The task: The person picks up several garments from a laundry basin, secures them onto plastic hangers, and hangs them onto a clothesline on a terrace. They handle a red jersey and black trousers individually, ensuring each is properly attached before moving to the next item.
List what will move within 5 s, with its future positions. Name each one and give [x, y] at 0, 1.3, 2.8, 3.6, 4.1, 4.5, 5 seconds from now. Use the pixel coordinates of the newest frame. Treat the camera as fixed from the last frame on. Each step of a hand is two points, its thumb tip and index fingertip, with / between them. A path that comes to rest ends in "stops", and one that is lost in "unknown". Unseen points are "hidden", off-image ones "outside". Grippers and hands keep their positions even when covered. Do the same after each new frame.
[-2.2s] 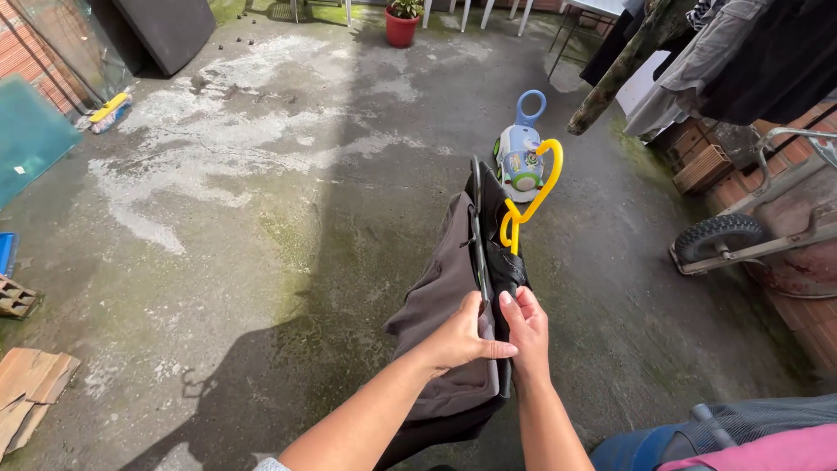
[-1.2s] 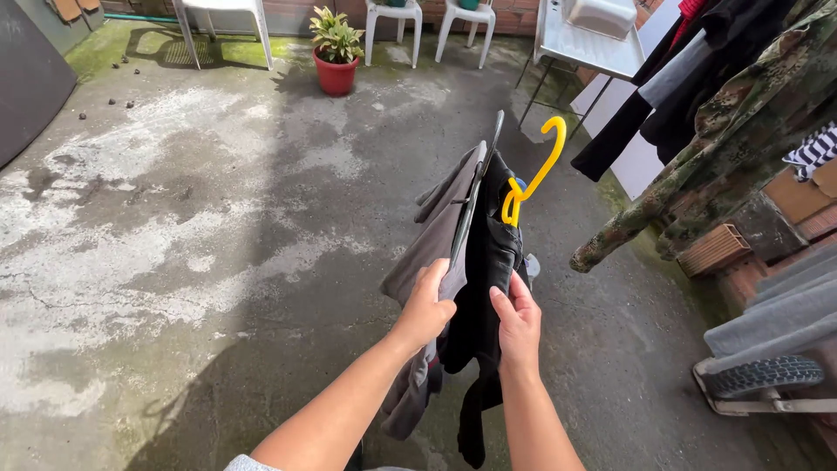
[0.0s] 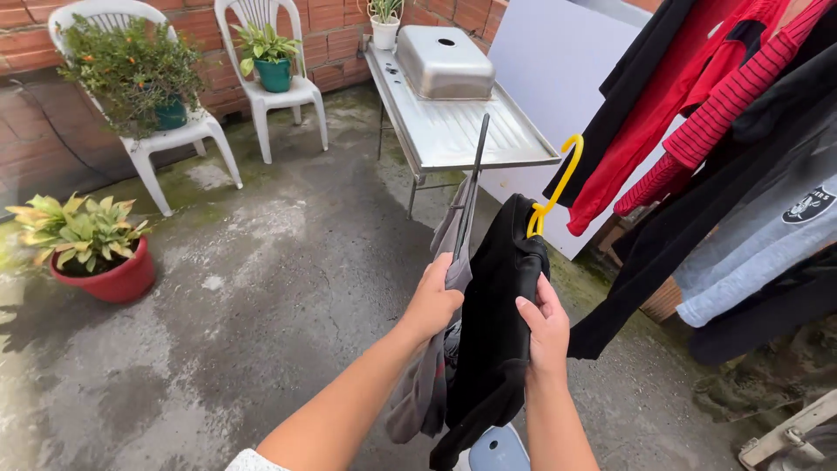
gray printed shirt on dark hanger: [438, 307] [543, 45] [593, 10] outside outside hidden hidden
black sweatshirt on yellow hanger: [497, 307] [587, 28] [614, 3] outside outside outside hidden
left hand: [458, 291]/[457, 250] outside outside outside [593, 90]/[616, 69] [571, 265]/[595, 262] outside
right hand: [520, 294]/[531, 261] outside outside outside [628, 116]/[636, 110] [563, 376]/[575, 373] outside

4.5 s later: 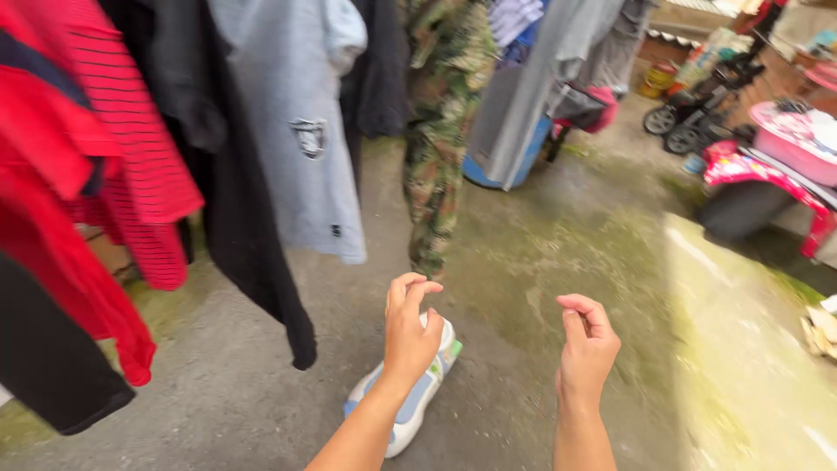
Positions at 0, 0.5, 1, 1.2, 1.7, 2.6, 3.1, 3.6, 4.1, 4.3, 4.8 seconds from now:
left hand: [432, 317]/[437, 291] [621, 300]/[630, 290] [687, 215]/[693, 214] [703, 195]/[709, 194] [716, 142]/[719, 140] [760, 91]/[761, 91] [731, 60]/[733, 60] [715, 50]/[716, 50] [708, 37]/[709, 38] [708, 33]/[710, 34] [712, 31]/[714, 32]
right hand: [568, 312]/[566, 303] [761, 372]/[766, 362] [808, 292]/[810, 287] [818, 258]/[818, 254] [793, 173]/[792, 171] [817, 105]/[816, 104] [773, 74]/[773, 73] [758, 61]/[757, 60] [745, 44]/[745, 43] stops

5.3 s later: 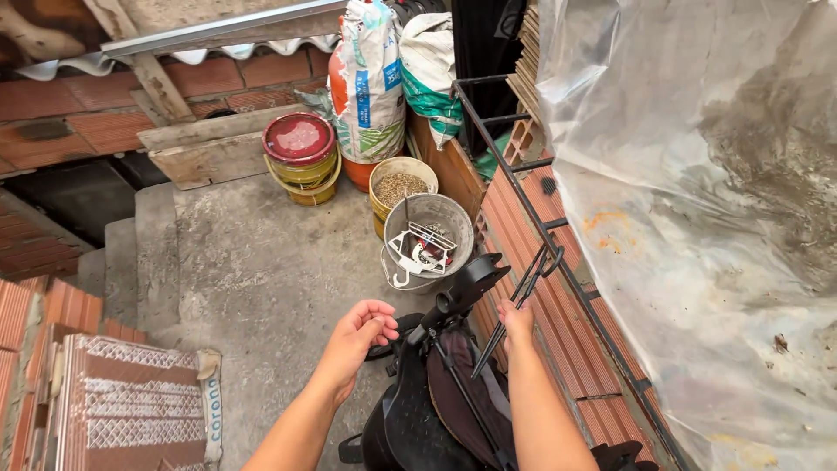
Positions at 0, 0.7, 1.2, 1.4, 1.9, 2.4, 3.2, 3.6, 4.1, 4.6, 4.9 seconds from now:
black plastic hanger: [519, 298] [545, 382] outside outside hidden hidden hidden hidden hidden hidden hidden
left hand: [382, 317]/[392, 312] [464, 360]/[481, 358] outside outside unknown
right hand: [507, 300]/[517, 293] [542, 423]/[548, 410] outside outside unknown

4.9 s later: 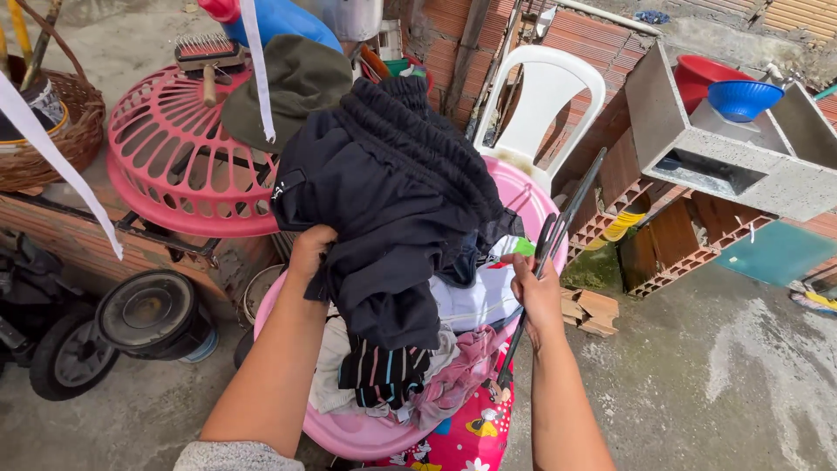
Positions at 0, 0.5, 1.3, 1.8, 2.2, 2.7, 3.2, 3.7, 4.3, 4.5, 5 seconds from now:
black plastic hanger: [545, 255] [380, 236] outside outside outside [105, 401] outside outside outside outside outside
dark navy trousers: [386, 203] [273, 313] outside outside outside outside outside outside outside outside outside
left hand: [332, 233]/[334, 240] [229, 347]/[219, 309] outside outside outside outside outside outside outside outside outside
right hand: [521, 253]/[526, 272] [406, 251]/[371, 238] outside outside outside [155, 382]/[169, 370] [8, 425]/[35, 402] outside outside outside outside

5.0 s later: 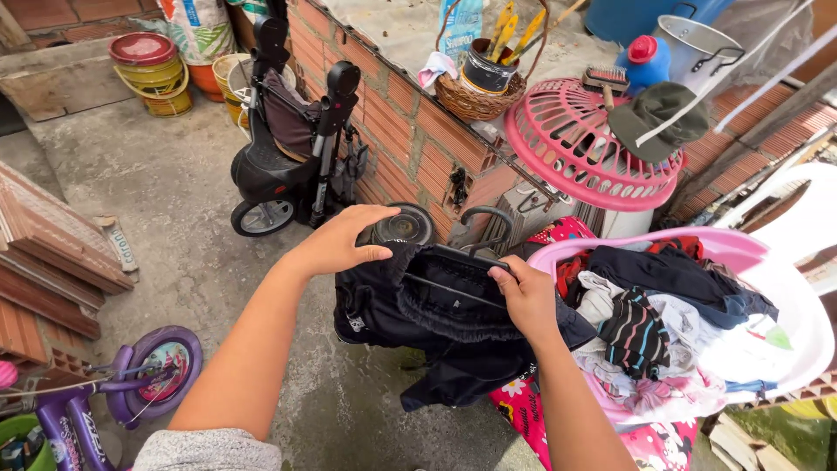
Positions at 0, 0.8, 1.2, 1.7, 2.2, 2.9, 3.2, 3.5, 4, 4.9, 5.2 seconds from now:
black plastic hanger: [458, 272] outside outside hidden hidden hidden hidden hidden hidden hidden hidden
dark navy trousers: [445, 321] outside outside outside hidden hidden hidden hidden hidden hidden hidden
left hand: [389, 263]/[400, 220] outside outside outside unknown
right hand: [495, 271]/[497, 273] outside outside unknown

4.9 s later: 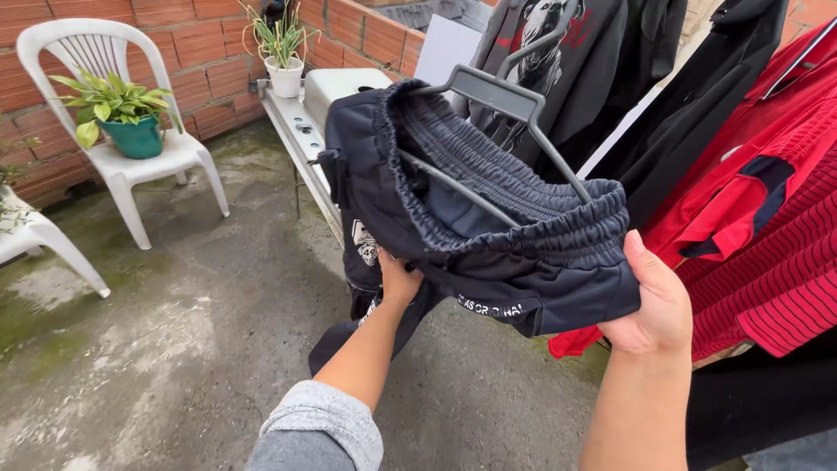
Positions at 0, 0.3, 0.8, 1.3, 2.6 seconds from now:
black plastic hanger: [490, 118] [531, 36] outside outside hidden
dark navy trousers: [451, 229] [484, 176] [444, 37] [518, 31] [531, 111]
left hand: [421, 268]/[400, 244] [443, 188]/[448, 169] [479, 29]/[496, 23] [512, 43]/[535, 54] [468, 218]/[469, 200]
right hand: [634, 234]/[590, 217] [620, 160]/[584, 149] outside outside [481, 195]/[497, 200]

